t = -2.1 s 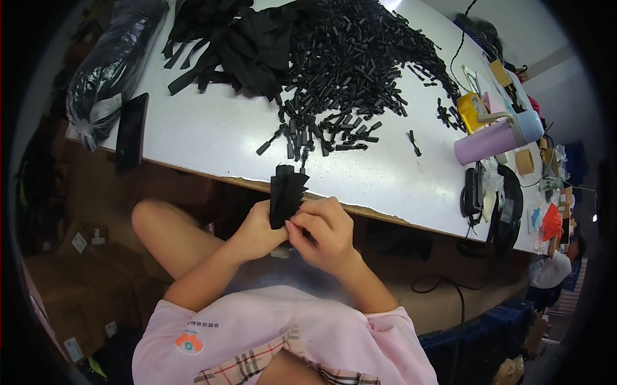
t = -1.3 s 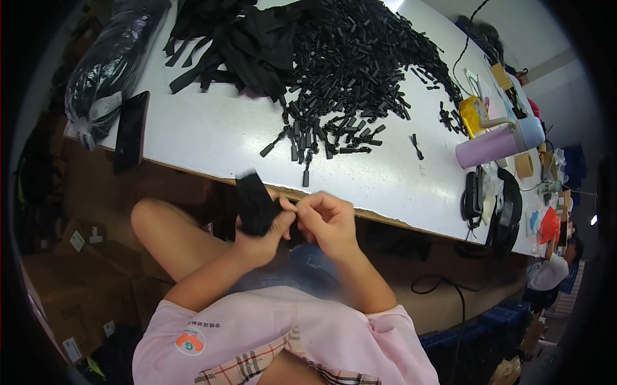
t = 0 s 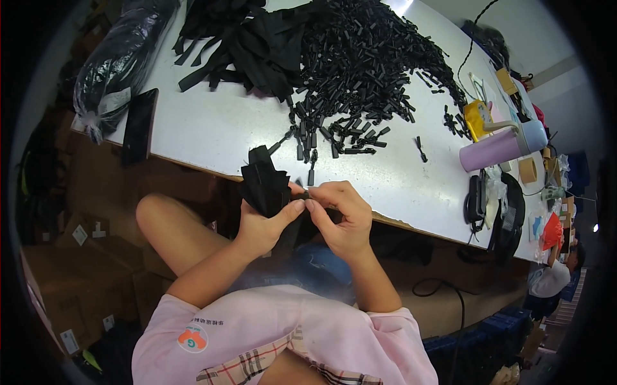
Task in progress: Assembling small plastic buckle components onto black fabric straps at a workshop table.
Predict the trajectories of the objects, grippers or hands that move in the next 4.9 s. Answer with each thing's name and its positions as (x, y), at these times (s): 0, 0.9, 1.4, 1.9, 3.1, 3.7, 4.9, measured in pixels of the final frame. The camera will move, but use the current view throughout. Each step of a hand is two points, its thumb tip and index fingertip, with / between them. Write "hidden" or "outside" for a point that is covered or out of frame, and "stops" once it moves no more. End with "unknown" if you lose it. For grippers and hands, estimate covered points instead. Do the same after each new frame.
black zipper slider with pull tab: (361, 151) (361, 151) (361, 151) (361, 151) (361, 151) (361, 151) (315, 197)
left hand: (303, 204)/(302, 192) (301, 205)/(305, 198) (300, 204)/(303, 193) (303, 208)/(301, 209) (303, 211)/(299, 210) (305, 203)/(302, 195) (310, 203)/(308, 188)
right hand: (310, 206)/(314, 198) (313, 208)/(313, 209) (310, 208)/(307, 211) (304, 217)/(308, 211) (314, 204)/(315, 200) (324, 196)/(324, 192) (317, 208)/(321, 200)

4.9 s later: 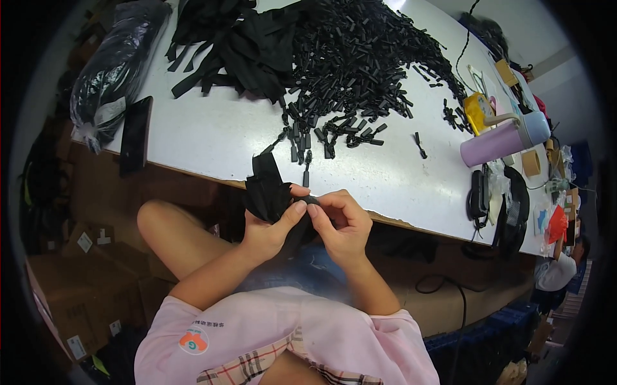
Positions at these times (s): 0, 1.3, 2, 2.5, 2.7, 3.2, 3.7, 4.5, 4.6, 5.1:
bundle of black fabric straps: (268, 192) (277, 191) (281, 181) (287, 190) (291, 192) (287, 190) (266, 187) (262, 185) (271, 184) (275, 185)
black zipper slider with pull tab: hidden hidden hidden hidden hidden hidden hidden (352, 162) (355, 162) (346, 178)
left hand: (304, 205)/(301, 190) (308, 210)/(309, 199) (301, 199)/(298, 191) (300, 227)/(302, 212) (305, 227)/(307, 212) (302, 215)/(302, 218) (302, 209)/(300, 204) (286, 195)/(287, 193) (293, 198)/(292, 194) (301, 201)/(301, 192)
right hand: (312, 210)/(316, 201) (316, 211)/(314, 212) (302, 216)/(311, 207) (297, 220)/(300, 208) (297, 220)/(301, 207) (308, 206)/(309, 196) (312, 207)/(311, 208) (355, 159)/(361, 148) (353, 168)/(358, 163) (355, 176)/(354, 170)

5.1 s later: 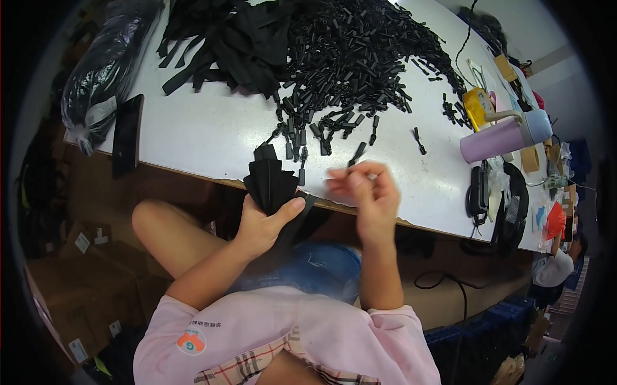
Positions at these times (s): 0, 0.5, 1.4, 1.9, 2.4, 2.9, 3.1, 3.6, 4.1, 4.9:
black zipper slider with pull tab: (345, 176) (323, 176) (307, 189) hidden hidden hidden hidden hidden hidden hidden
left hand: (299, 200)/(298, 191) (304, 206)/(306, 191) (298, 200)/(297, 188) (300, 204)/(302, 193) (298, 202)/(302, 190) (296, 202)/(297, 198) (293, 203)/(292, 204) (294, 207)/(290, 209) (298, 208)/(296, 201) (298, 198)/(294, 194)
right hand: (355, 174)/(353, 168) (317, 205)/(316, 196) (309, 204)/(314, 196) (314, 208)/(313, 207) (308, 206)/(311, 205) (308, 209)/(309, 205) (297, 219)/(301, 214) (299, 203)/(304, 196) (308, 213)/(308, 215) (347, 178)/(353, 168)

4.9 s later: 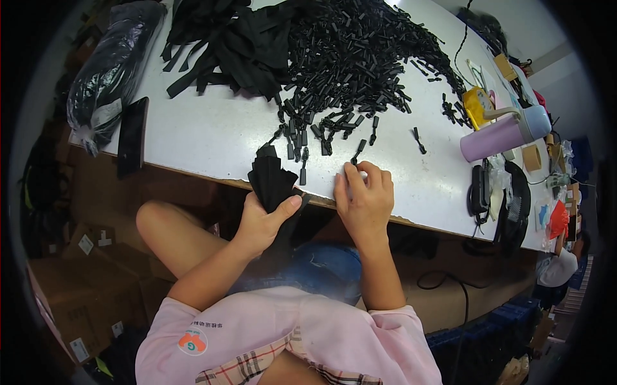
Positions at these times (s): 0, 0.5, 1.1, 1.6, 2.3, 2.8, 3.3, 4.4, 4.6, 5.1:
black zipper slider with pull tab: (358, 153) (307, 195) (308, 194) hidden hidden hidden hidden hidden hidden hidden
black zipper slider with pull tab: hidden hidden hidden hidden hidden hidden hidden (306, 179) (300, 183) (295, 172)
right hand: (346, 177)/(352, 167) (320, 206)/(316, 198) (313, 206)/(315, 199) (315, 205)/(314, 205) (311, 212)/(311, 209) (290, 222)/(297, 206) (302, 207)/(302, 207) (320, 185)/(317, 174) (311, 195)/(311, 182) (310, 196)/(311, 188)

